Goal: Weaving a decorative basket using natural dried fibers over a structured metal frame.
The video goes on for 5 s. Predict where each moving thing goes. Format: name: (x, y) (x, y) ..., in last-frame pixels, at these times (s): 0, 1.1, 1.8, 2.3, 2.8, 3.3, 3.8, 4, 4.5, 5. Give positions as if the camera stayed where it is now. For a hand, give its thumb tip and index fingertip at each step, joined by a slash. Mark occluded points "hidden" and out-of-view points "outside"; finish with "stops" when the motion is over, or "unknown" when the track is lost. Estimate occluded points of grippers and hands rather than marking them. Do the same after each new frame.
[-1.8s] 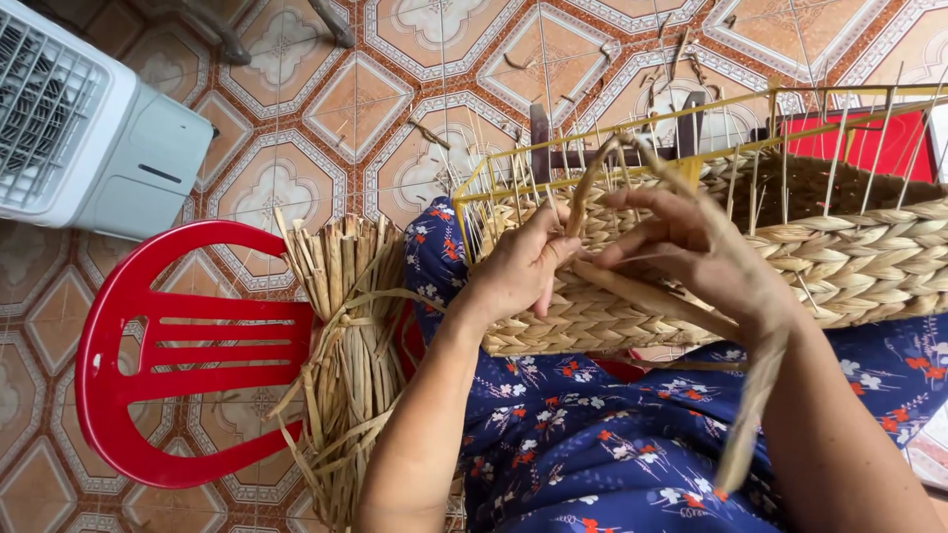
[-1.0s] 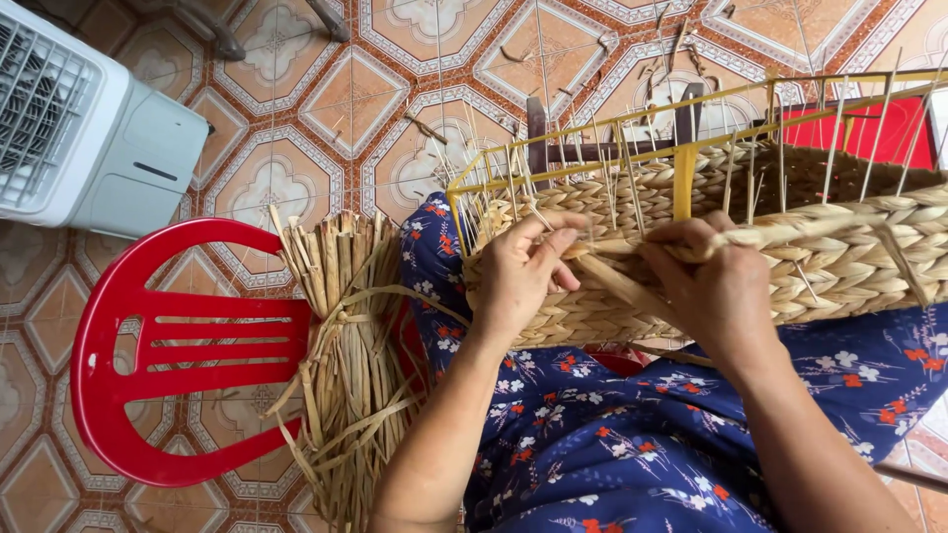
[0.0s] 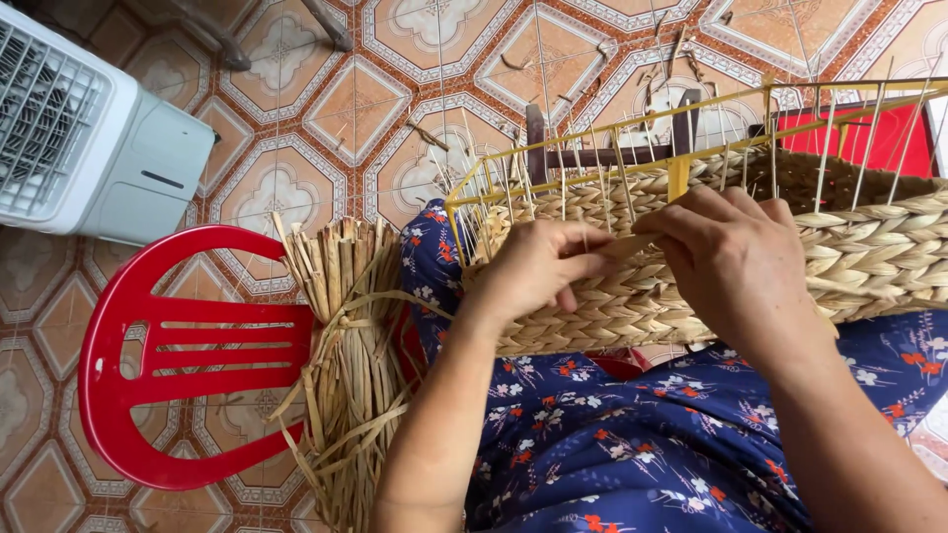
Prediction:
dried fiber strand: hidden (648, 286) (643, 282) (638, 277) (680, 222) (697, 189) (721, 247) (768, 238) (894, 215) (793, 220)
dried fiber strand: (630, 244) (743, 173) (802, 238) (805, 235) (697, 256) (872, 279) (874, 299) (757, 283) (700, 286) (692, 276)
left hand: (610, 260)/(617, 250) (599, 236)/(595, 227) (622, 244)/(629, 229) (598, 242)/(593, 220) (632, 255)/(632, 246) (613, 243)/(612, 237) (617, 244)/(618, 233) (614, 248)/(615, 234) (631, 241)/(633, 245) (630, 226)/(640, 228)
right hand: (656, 240)/(645, 221) (707, 248)/(666, 185) (754, 229)/(745, 223) (677, 305)/(668, 277) (719, 225)/(709, 213) (676, 240)/(656, 210) (643, 245)/(634, 186) (635, 240)/(640, 214) (778, 209)/(733, 149) (734, 250)/(745, 240)

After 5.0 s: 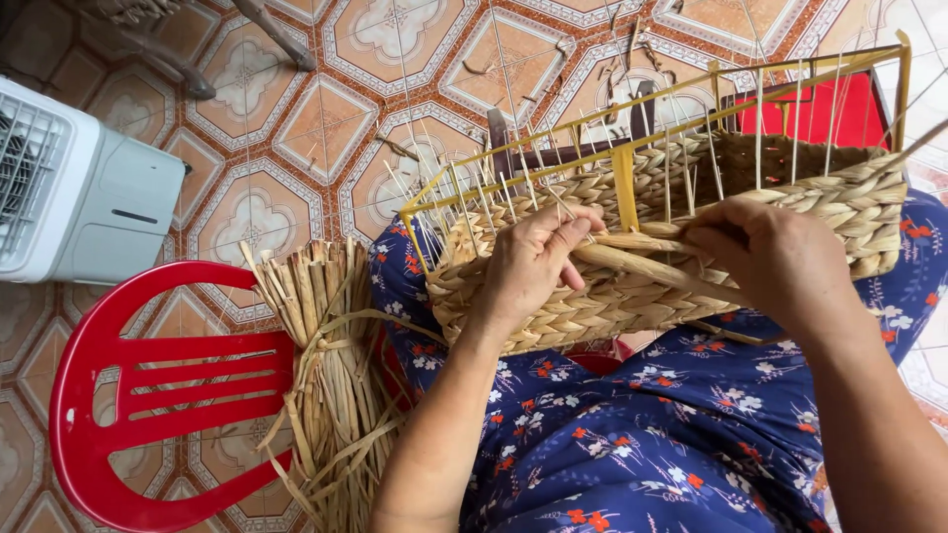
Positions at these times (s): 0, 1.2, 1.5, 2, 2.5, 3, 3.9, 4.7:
woven basket on yellow metal frame: (662, 215) (656, 226) (656, 227) (654, 231) (646, 234) (632, 238) (638, 224) (652, 244)
dried fiber strand: (741, 207) (636, 244) (695, 292) (635, 243) (621, 244) (670, 297) (662, 273) (662, 273)
dried fiber strand: (652, 271) (720, 163) (720, 156) (669, 191) (662, 188) (668, 193) (674, 214) (792, 289)
left hand: (587, 228)/(598, 228) (600, 233)/(587, 236) (614, 253)/(598, 261) (605, 225)/(597, 224) (557, 224)/(572, 213) (625, 207)/(611, 171) (430, 241)/(406, 228) (421, 251)/(438, 246)
right hand: (691, 241)/(701, 230) (663, 271)/(656, 241) (660, 234)/(658, 218) (650, 223)/(646, 214) (641, 208)/(636, 209) (630, 217)/(623, 210) (722, 219)/(715, 218) outside/(923, 313)

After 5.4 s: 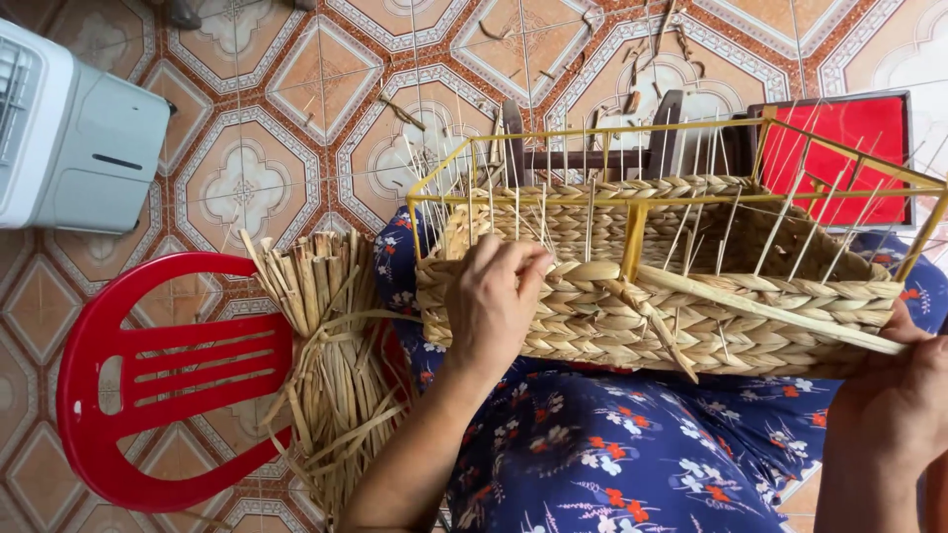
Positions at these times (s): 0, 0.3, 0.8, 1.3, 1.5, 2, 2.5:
woven basket on yellow metal frame: (655, 255) (655, 257) (643, 248) (621, 250) (627, 253) stops
dried fiber strand: (659, 329) (659, 329) (664, 314) (757, 279) (762, 197) (710, 261) (734, 142)
dried fiber strand: (770, 311) (764, 305) (777, 293) (666, 267) (727, 331) (707, 341) (662, 366)
left hand: (551, 259)/(537, 257) (571, 249)/(557, 260) (585, 260)/(608, 242) (623, 252)/(639, 242) (629, 248)/(626, 237) (615, 258)/(619, 244) (626, 243)/(625, 243)
right hand: outside/(880, 335) outside/(884, 343) (744, 345)/(745, 331) (785, 252)/(725, 269) (706, 246)/(676, 239) (627, 254)/(644, 230) (679, 274)/(651, 235)

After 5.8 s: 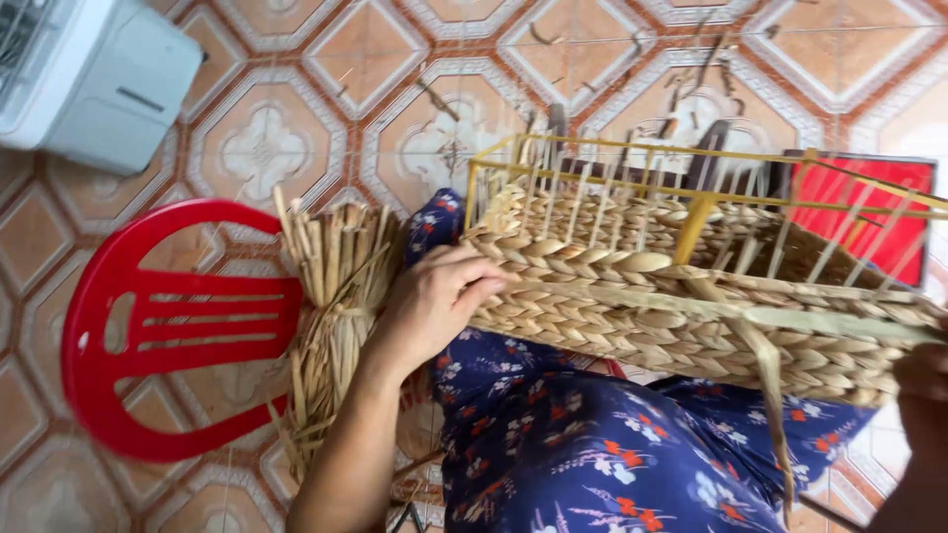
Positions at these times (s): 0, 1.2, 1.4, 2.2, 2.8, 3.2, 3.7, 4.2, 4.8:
woven basket on yellow metal frame: (689, 281) (676, 248) (681, 246) (683, 246) (683, 246) (668, 248) stops
dried fiber strand: (763, 355) (696, 280) hidden hidden (760, 355) (746, 363) (731, 360) (725, 358) (838, 321)
dried fiber strand: (815, 292) (817, 263) (830, 259) (830, 257) (834, 266) (776, 267) (714, 258) hidden hidden
long pale dried fiber strand: (726, 312) (783, 294) (720, 298) (709, 280) (867, 271) (892, 271) (893, 270) (886, 266) (914, 286)
left hand: (507, 280)/(502, 267) (690, 329)/(700, 316) (706, 315)/(719, 266) (706, 297)/(710, 262) (680, 267)/(679, 270) (681, 261)/(677, 237) (680, 270)/(677, 259) (682, 247)/(673, 238) (695, 265)/(696, 254)

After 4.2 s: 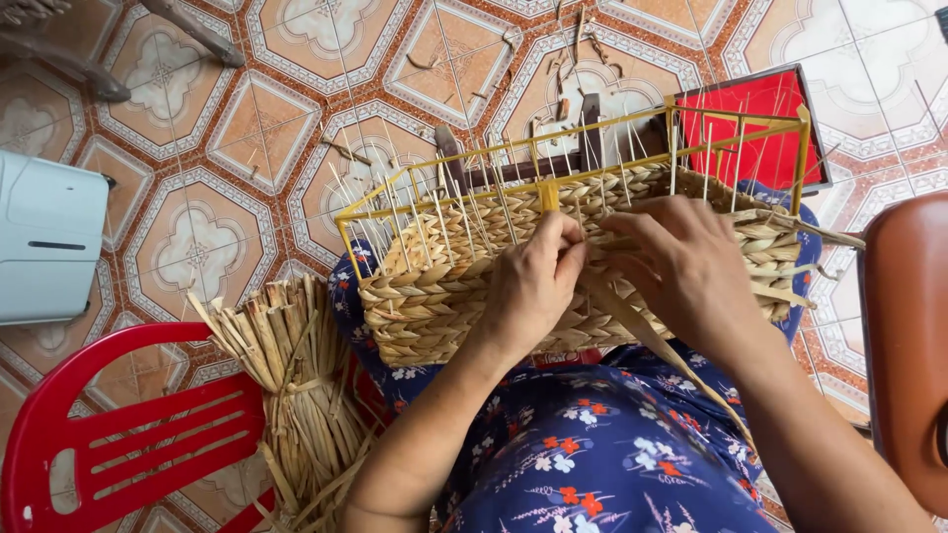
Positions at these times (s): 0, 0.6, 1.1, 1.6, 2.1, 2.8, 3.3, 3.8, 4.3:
dried fiber strand: (652, 341) (743, 276) (726, 306) (699, 237) (744, 216) (697, 232) (614, 322) (657, 317) (649, 315)
dried fiber strand: hidden hidden hidden (653, 331) (631, 286) (657, 208) (696, 162) (674, 168) (694, 209)
long pale dried fiber strand: (763, 218) (796, 227) (781, 224) (646, 301) (646, 286) (687, 216) (747, 169) (723, 201) (757, 160)
left hand: (585, 244)/(574, 238) (605, 256)/(604, 245) (590, 246)/(590, 236) (601, 256)/(612, 243) (594, 247)/(580, 209) (624, 244)/(616, 248) (616, 240)/(604, 239) (612, 241)/(607, 237) (623, 246)/(622, 244)
right hand: (612, 267)/(609, 238) (657, 238)/(633, 211) (650, 263)/(624, 243) (698, 248)/(702, 200) (630, 323)/(656, 252) (700, 248)/(707, 220) (654, 358)/(634, 337) (653, 263)/(634, 263) (653, 248)/(664, 213)

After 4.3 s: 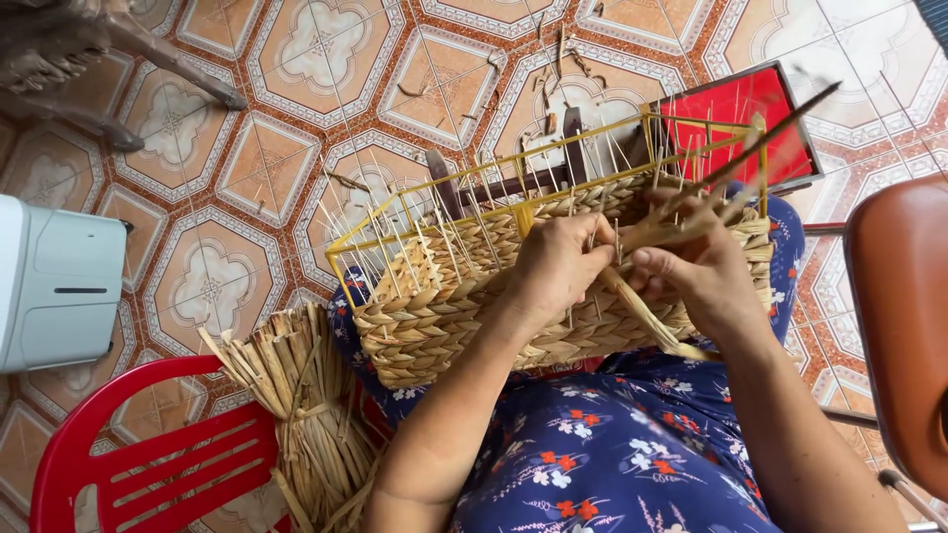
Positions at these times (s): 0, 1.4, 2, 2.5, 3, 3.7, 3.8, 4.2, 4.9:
dried fiber strand: (644, 315) (709, 239) (680, 158) (784, 231) (761, 225) (707, 254) (703, 263) (712, 282) (707, 300)
dried fiber strand: (681, 207) hidden (687, 295) (690, 319) (688, 305) (717, 204) (721, 174) (685, 198) (734, 172)
long pale dried fiber strand: (741, 155) hidden (672, 277) (690, 292) (689, 280) (741, 192) (737, 154) (739, 217) (764, 188)
left hand: (613, 248)/(613, 246) (651, 260)/(647, 247) (621, 242)/(618, 238) (635, 247)/(643, 243) (608, 241)/(602, 224) (657, 239)/(647, 240) (646, 237)/(636, 235) (641, 239)/(648, 233) (658, 232)/(659, 231)
right hand: (643, 248)/(652, 213) (737, 254)/(729, 231) (685, 240)/(666, 230) (733, 240)/(734, 229) (751, 267)/(741, 260) (721, 259)/(715, 228) (724, 261)/(710, 236) (713, 242)/(690, 229) (712, 251)/(706, 214)

